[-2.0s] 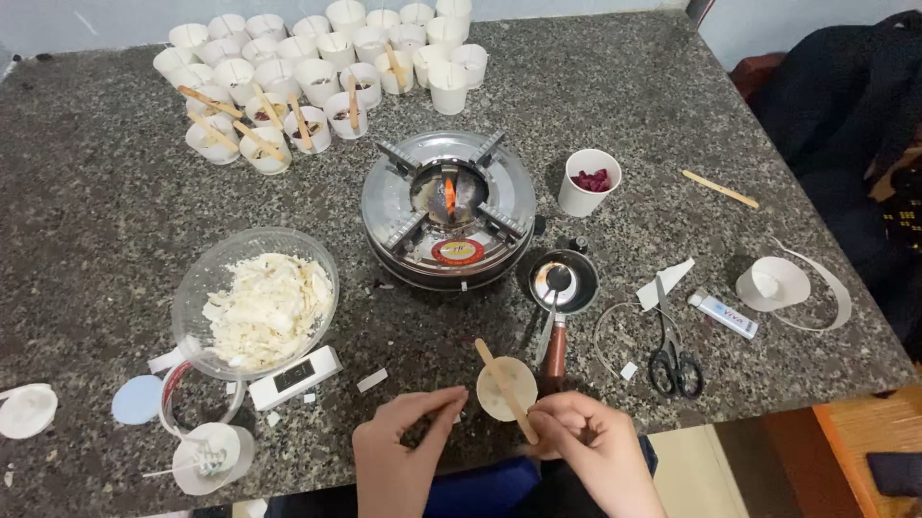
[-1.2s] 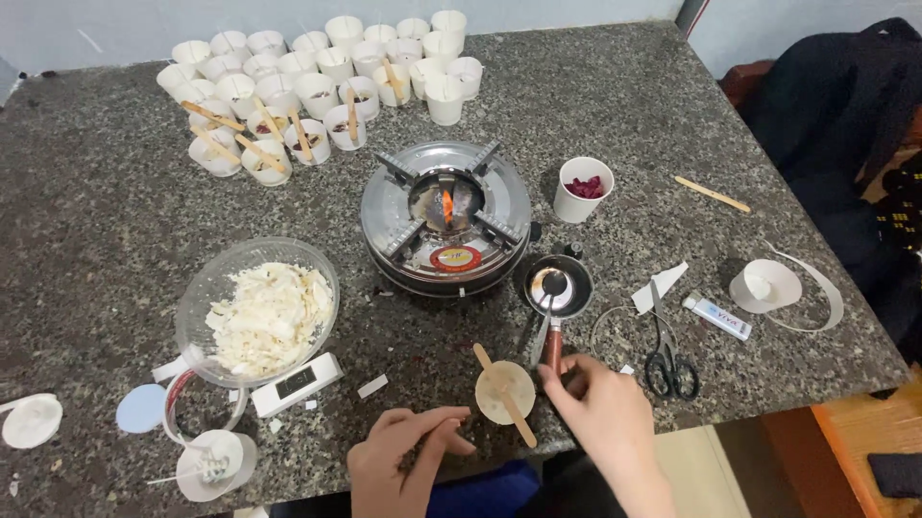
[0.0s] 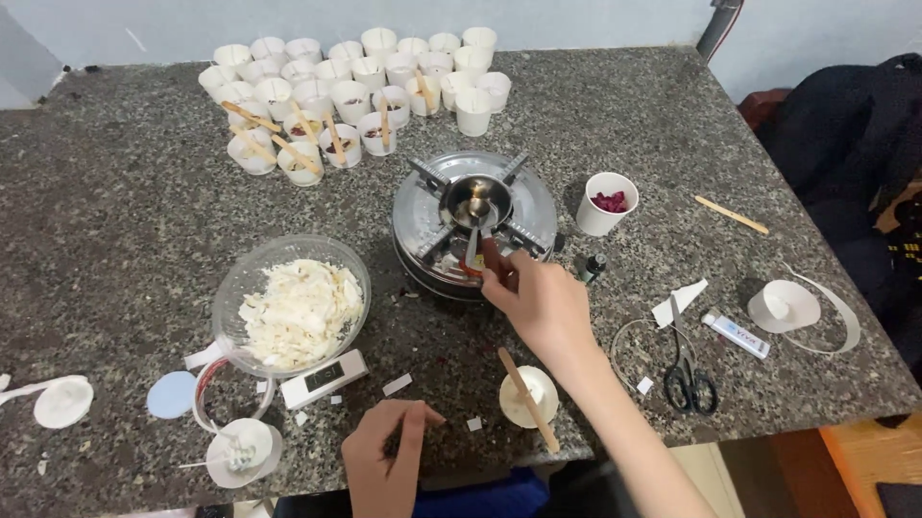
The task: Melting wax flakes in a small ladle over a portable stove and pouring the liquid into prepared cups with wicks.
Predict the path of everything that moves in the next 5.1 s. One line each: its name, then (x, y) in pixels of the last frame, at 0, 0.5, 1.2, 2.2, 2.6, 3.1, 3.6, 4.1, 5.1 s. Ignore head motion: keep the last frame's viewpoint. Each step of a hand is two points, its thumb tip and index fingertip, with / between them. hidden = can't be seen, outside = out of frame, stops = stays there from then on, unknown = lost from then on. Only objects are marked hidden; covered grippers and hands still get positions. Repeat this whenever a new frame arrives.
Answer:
metal spoon: (474, 233) (474, 236) (504, 215) (327, 339) (329, 339) (330, 332) (336, 310) (483, 211) (369, 334)
clear plastic bowl of wax flakes: (291, 307) (291, 307) (291, 307) (290, 307) (291, 309) (291, 309) (304, 307) (335, 307) (335, 305)
left hand: (417, 398)/(441, 416) (421, 395)/(443, 408) (409, 410)/(405, 394) (303, 378)/(251, 350) (309, 375)/(268, 358) (304, 386)/(240, 336) (314, 382)/(280, 380) (344, 379)/(308, 377) (359, 377)/(295, 323)
right hand: (490, 276)/(507, 288) (484, 289)/(522, 279) (531, 216)/(515, 198) (346, 323)/(330, 337) (351, 312)/(330, 336) (359, 308)/(339, 327) (381, 282)/(355, 299) (537, 206)/(505, 209) (395, 326)/(382, 335)

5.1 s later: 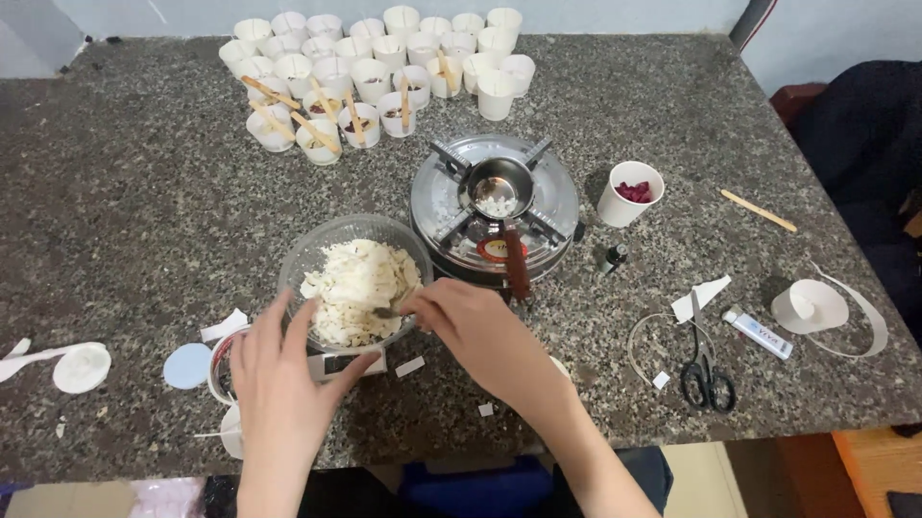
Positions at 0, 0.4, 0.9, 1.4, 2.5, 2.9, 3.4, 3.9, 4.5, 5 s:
metal spoon: (389, 312) (387, 314) (394, 317) (383, 312) (513, 200) (410, 290) (389, 318) (381, 315) (378, 305) (392, 321)
left hand: (376, 356)/(314, 299) (367, 356)/(334, 322) (359, 354)/(349, 327) (362, 361)/(331, 310) (335, 334)/(336, 318) (383, 363)/(320, 303) (359, 357)/(339, 321) (363, 361)/(327, 326) (315, 350)/(308, 322) (355, 360)/(330, 337)
right hand: (416, 305)/(402, 314) (406, 309)/(394, 313) (423, 292)/(399, 309) (424, 288)/(397, 303) (535, 212)/(521, 203) (464, 287)/(433, 286) (414, 298)/(390, 311) (407, 295)/(384, 309) (419, 286)/(391, 295) (413, 308)/(398, 319)

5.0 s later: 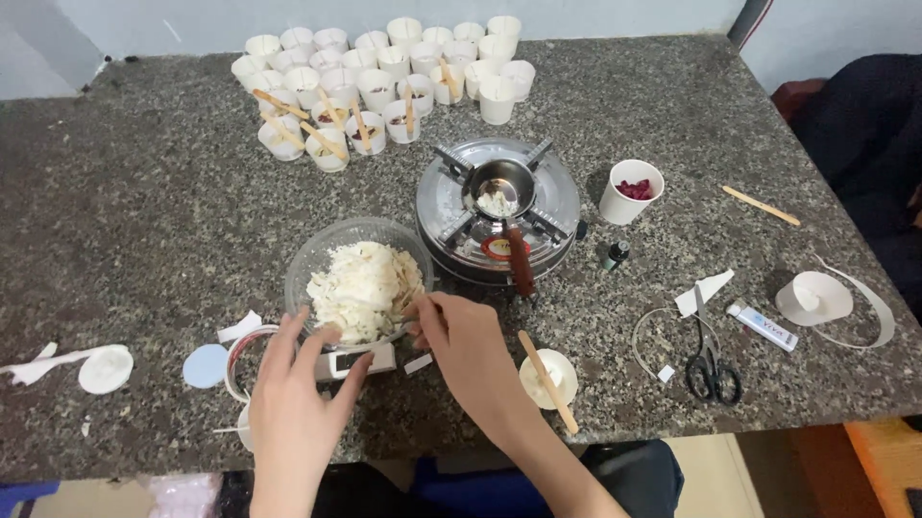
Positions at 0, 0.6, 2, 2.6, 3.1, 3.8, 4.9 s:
small steel ladle with wooden handle: (503, 194) (503, 194) (505, 194) (504, 179) (509, 169) stops
metal spoon: (401, 318) (379, 323) (536, 202) (541, 185) (550, 149) (551, 147) (554, 171)
left hand: (366, 357)/(341, 336) (366, 356)/(335, 328) (554, 265)/(500, 250) (499, 237)/(479, 240) (491, 211)/(470, 244) (490, 220)/(467, 234) (494, 218)/(469, 232)
right hand: (420, 305)/(406, 317) (397, 303)/(378, 319) (560, 207)/(540, 207) (567, 181)/(550, 183) (582, 120)/(556, 139) (574, 97)/(553, 137) (589, 145)/(562, 171)

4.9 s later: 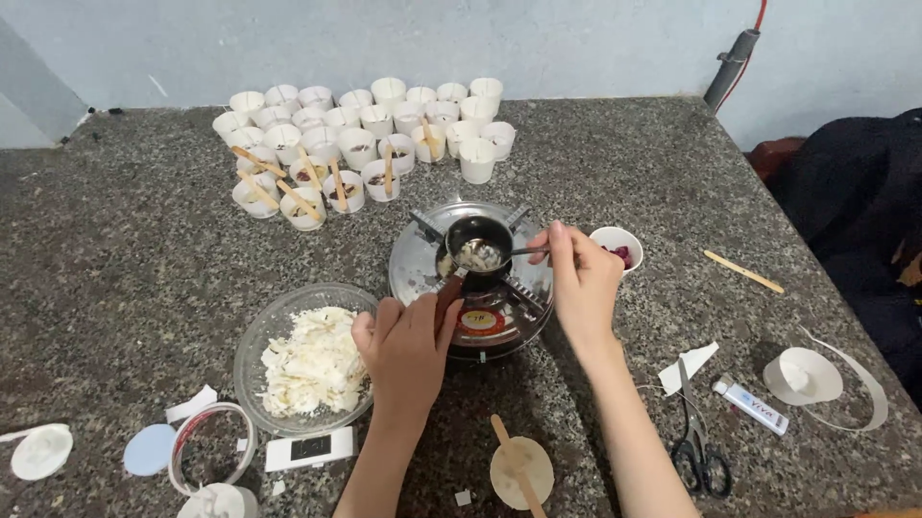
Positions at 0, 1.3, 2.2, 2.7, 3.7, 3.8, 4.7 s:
small steel ladle with wooden handle: (477, 250) (479, 249) (477, 250) (479, 249) (459, 238) (456, 236) (446, 233)
metal spoon: (521, 252) (517, 248) (507, 245) (514, 256) (504, 243) (500, 241) (493, 233)
left hand: (459, 299)/(434, 313) (462, 302)/(435, 314) (457, 301)/(433, 308) (458, 298)/(434, 317) (440, 294)/(419, 301) (433, 292)/(413, 295) (424, 288)/(409, 299)
right hand: (557, 228)/(531, 250) (539, 238)/(524, 249) (529, 234)/(511, 244) (547, 231)/(524, 253) (542, 231)/(516, 241) (537, 232)/(514, 240) (520, 321)/(523, 334)

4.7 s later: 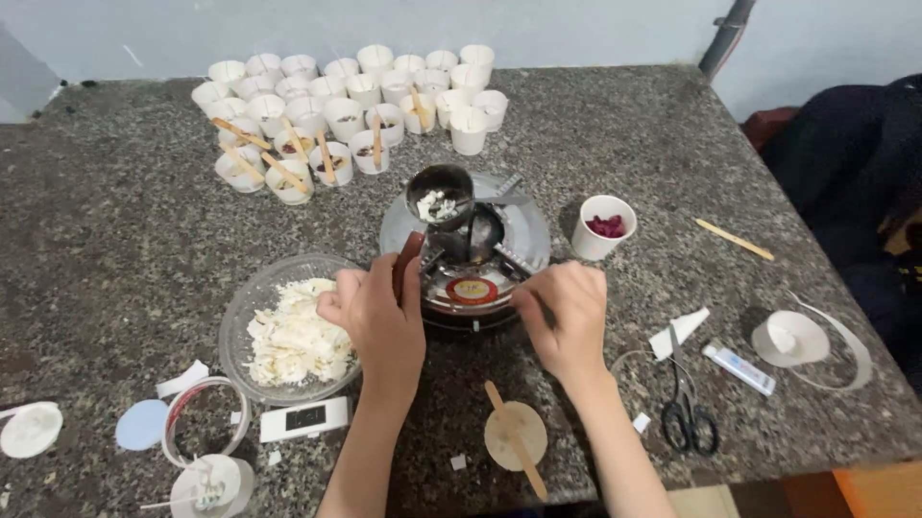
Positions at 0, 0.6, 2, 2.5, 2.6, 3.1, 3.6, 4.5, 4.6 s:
small steel ladle with wooden handle: (438, 201) (449, 199) (605, 318) (580, 366) (572, 362) (571, 324) stops
metal spoon: (486, 200) (484, 200) (661, 334) (620, 347) (608, 341) (604, 311) (620, 326) stops
left hand: (417, 256)/(401, 268) (429, 246)/(419, 266) (612, 463)/(587, 408) (456, 489)/(458, 479) (455, 488)/(456, 492) (445, 508)/(455, 464) outside/(478, 515) (119, 405)/(100, 392) (137, 400)/(118, 387)
right hand: (514, 288)/(517, 301) (464, 340)/(487, 347) (606, 373)/(588, 416) (607, 416)/(586, 441) (598, 409)/(578, 430) (594, 383)/(588, 382) (615, 422)/(640, 451) (731, 383)/(753, 370) (731, 385)/(746, 378)

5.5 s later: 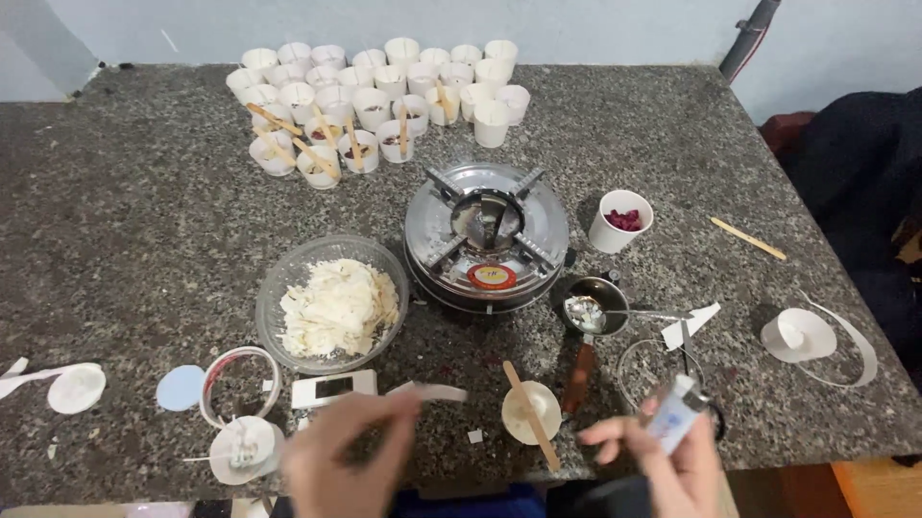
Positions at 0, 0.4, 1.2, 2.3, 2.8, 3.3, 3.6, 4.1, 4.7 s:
white and blue lighter: (676, 414) (606, 415) (551, 410) (534, 380) (531, 381) (564, 377) (693, 423) (726, 449) (739, 453)
short white paper strip: (434, 393) (499, 407) (501, 403) (505, 369) (502, 367) (496, 360) (472, 248) (493, 210) (487, 219)
left hand: (414, 403)/(413, 394) (473, 411)/(477, 407) (473, 405)/(478, 397) (480, 384)/(483, 376) (477, 383)/(478, 379) (469, 372)/(474, 364) (443, 248)/(437, 285) (456, 199)/(456, 221) (472, 208)/(480, 211)
right hand: (634, 432)/(638, 423) (594, 427)/(570, 418) (513, 412)/(547, 399) (531, 383)/(530, 355) (522, 371)/(539, 402) (592, 351)/(546, 370) (737, 419)/(663, 439) (771, 442)/(694, 457) (785, 449)/(706, 458)

